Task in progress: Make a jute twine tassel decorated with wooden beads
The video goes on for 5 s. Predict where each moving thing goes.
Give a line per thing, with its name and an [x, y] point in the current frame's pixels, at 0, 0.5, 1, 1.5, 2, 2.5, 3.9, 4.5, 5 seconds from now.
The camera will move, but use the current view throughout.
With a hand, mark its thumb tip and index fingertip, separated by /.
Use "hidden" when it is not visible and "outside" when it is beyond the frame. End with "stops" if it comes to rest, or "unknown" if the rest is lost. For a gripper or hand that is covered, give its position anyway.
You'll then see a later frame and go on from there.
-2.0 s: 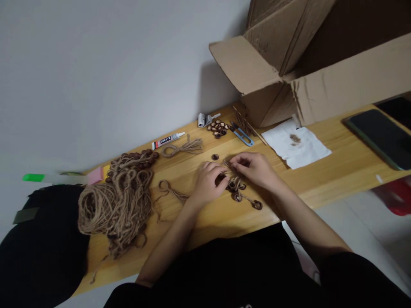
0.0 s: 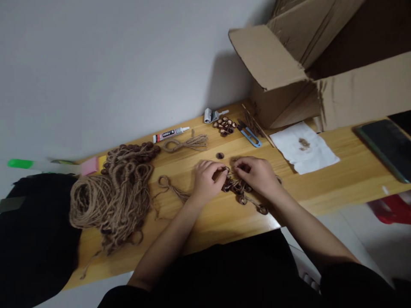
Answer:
dark wooden bead: [220, 156] [224, 157] [226, 161] [227, 162] [228, 163] [229, 164] stops
left hand: [225, 171]/[225, 169] [221, 163]/[225, 155] [227, 165]/[227, 159] [231, 166]/[229, 159] [232, 167]/[229, 162] [233, 169]/[232, 161] [229, 168]/[231, 161] stops

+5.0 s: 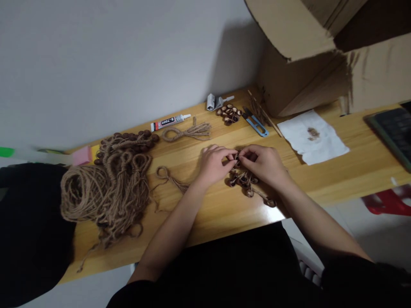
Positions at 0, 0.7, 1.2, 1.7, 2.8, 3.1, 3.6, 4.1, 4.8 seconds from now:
left hand: [234, 160]/[238, 154] [233, 161]/[238, 154] [233, 160]/[239, 154] [233, 160]/[238, 155] [233, 160]/[238, 155] [233, 159]/[238, 155] [230, 155]/[234, 148] [225, 153]/[232, 146] [221, 157]/[233, 153]
right hand: [242, 157]/[239, 159] [240, 158]/[239, 159] [240, 158]/[239, 154] [240, 158]/[237, 155] [241, 159]/[238, 155] [241, 159]/[238, 155] [255, 152]/[249, 156] [261, 151]/[254, 158] [261, 149]/[255, 156]

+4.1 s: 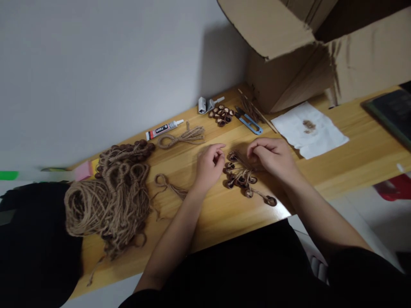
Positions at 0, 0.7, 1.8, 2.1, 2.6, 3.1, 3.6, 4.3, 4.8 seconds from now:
left hand: [221, 155]/[227, 148] [217, 159]/[229, 154] [225, 165]/[237, 160] [225, 165]/[238, 156] [235, 164]/[242, 160] [235, 160]/[240, 162] [234, 163]/[240, 160] [229, 169]/[240, 156] [224, 175]/[225, 169]
right hand: [255, 150]/[249, 158] [255, 148]/[249, 156] [255, 148]/[248, 152] [255, 148]/[247, 152] [257, 149]/[249, 155] [257, 149]/[250, 156] [247, 156]/[241, 161] [248, 155]/[240, 156] [248, 155]/[241, 155]

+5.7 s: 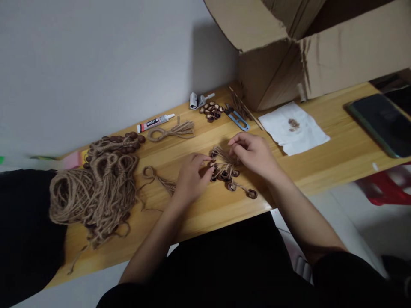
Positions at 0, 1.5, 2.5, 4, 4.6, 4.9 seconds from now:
beaded jute twine tassel: [225, 167] [215, 175] [213, 179] [212, 171] stops
left hand: [211, 168]/[212, 161] [208, 185]/[204, 178] [198, 160]/[203, 159] [201, 163]/[208, 152] [199, 156]/[203, 151] [198, 156]/[203, 152]
right hand: [236, 147]/[229, 147] [234, 143]/[230, 143] [202, 163]/[208, 161] [202, 148]/[215, 153] [209, 152]/[209, 150] [210, 152]/[206, 144]

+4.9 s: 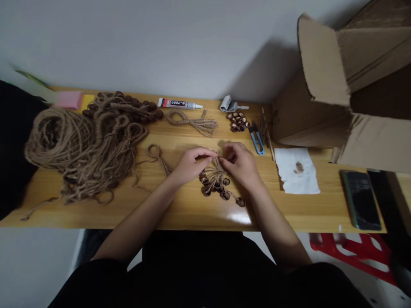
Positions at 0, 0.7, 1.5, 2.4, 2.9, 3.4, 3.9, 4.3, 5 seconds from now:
right hand: [221, 159]/[222, 150] [222, 156]/[223, 147] [225, 162]/[218, 155] [215, 168]/[213, 156] [215, 165]/[214, 156] [218, 162]/[215, 151] [224, 162]/[214, 165] [213, 165]/[212, 165] [215, 164]/[212, 166]

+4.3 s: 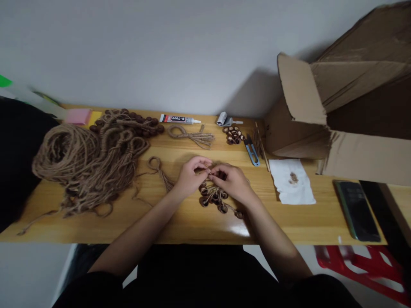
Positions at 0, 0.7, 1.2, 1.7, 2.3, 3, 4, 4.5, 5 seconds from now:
left hand: [209, 171]/[210, 165] [203, 174]/[210, 166] [203, 165]/[203, 161] [211, 172]/[210, 163] [209, 171]/[208, 161] [207, 170]/[213, 172] [219, 139]/[224, 135] [229, 133]/[228, 129] [224, 131]/[223, 131]

